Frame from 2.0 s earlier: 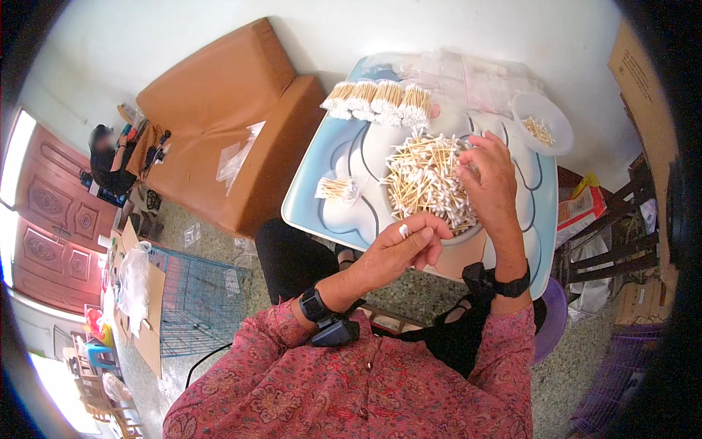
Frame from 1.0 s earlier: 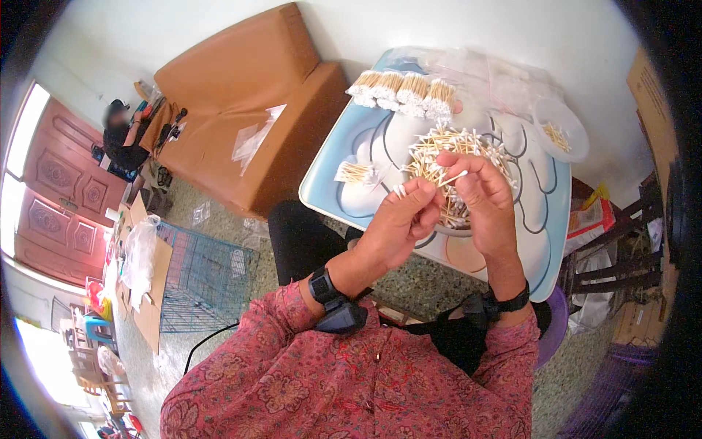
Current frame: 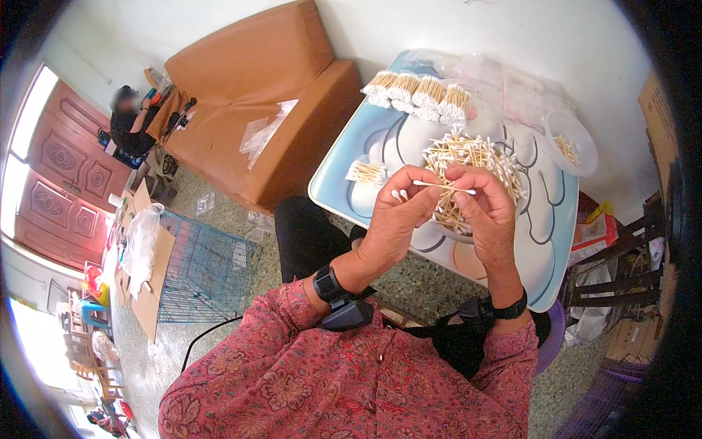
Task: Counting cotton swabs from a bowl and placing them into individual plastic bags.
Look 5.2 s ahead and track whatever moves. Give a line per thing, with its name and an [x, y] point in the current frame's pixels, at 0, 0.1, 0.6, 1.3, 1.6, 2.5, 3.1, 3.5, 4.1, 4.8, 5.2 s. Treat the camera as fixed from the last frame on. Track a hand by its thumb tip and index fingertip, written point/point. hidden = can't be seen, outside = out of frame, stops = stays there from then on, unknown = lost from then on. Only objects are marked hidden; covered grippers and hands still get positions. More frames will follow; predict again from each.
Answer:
small bunch of cotton swabs: [400, 196] [399, 197] [409, 201] [421, 207] [427, 210] [433, 217] [437, 223] [434, 220] [426, 191] [412, 190] [409, 192]
wooden cotton swab: [444, 187] [443, 187] [445, 188] [458, 195] [443, 204] hidden hidden hidden hidden hidden hidden
wooden cotton swab: hidden hidden hidden hidden hidden hidden hidden [499, 156] [477, 186] [460, 187] [455, 188]
right hand: [457, 195]/[457, 186] [457, 196]/[457, 187] [459, 194]/[460, 188] [468, 188]/[470, 175] [454, 197]/[452, 192] [490, 168]/[492, 152] [473, 172]/[482, 165] [495, 163]/[496, 160] [485, 183]/[475, 179] [470, 192]/[469, 188] [466, 195]/[467, 189]

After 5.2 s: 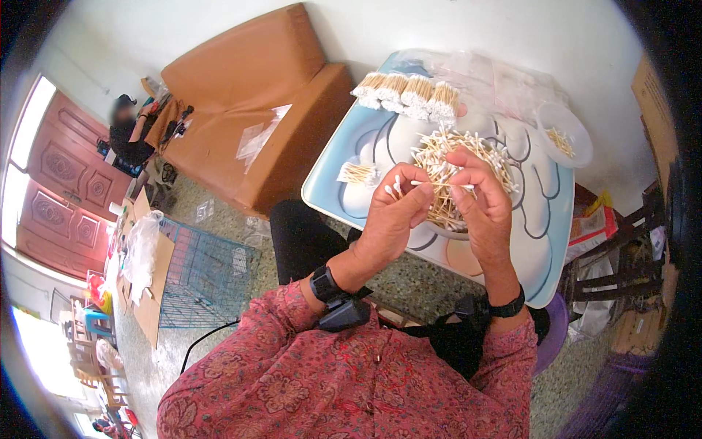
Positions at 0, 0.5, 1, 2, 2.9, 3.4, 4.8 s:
small bunch of cotton swabs: [395, 190] [395, 193] [403, 198] [418, 206] [413, 203] [416, 207] [397, 195]
wooden cotton swab: hidden hidden hidden hidden hidden [512, 166] [440, 194]
left hand: [428, 186]/[424, 182] [428, 188]/[424, 183] [434, 195]/[430, 192] [440, 204]/[447, 213] [440, 202]/[448, 212] [443, 206]/[450, 215] [430, 195]/[425, 189]
right hand: [454, 190]/[454, 184] [453, 191]/[453, 185] [461, 187]/[462, 175] [465, 187]/[463, 172] [505, 182]/[511, 173] [525, 169]/[529, 165] [453, 201]/[454, 192]

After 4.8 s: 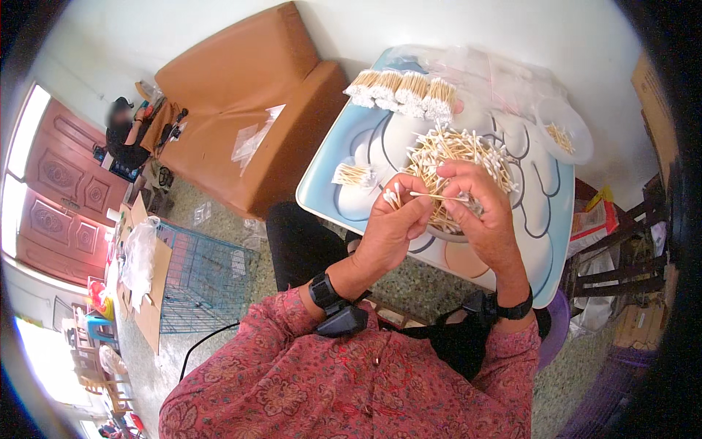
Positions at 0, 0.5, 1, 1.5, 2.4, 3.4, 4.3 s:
small bunch of cotton swabs: [393, 199] [395, 199] [396, 198] [407, 206] [415, 219] [420, 215] [421, 219]
left hand: [427, 198]/[422, 192] [429, 200]/[422, 191] [431, 200]/[423, 192] [436, 213]/[439, 205] [437, 218]/[447, 224] [446, 217]/[459, 221] [447, 223]/[458, 227]
right hand: [450, 204]/[452, 194] [452, 203]/[453, 193] [459, 196]/[461, 189] [449, 191]/[448, 183] [431, 219]/[431, 210] [486, 194]/[490, 184] [472, 171]/[479, 162]

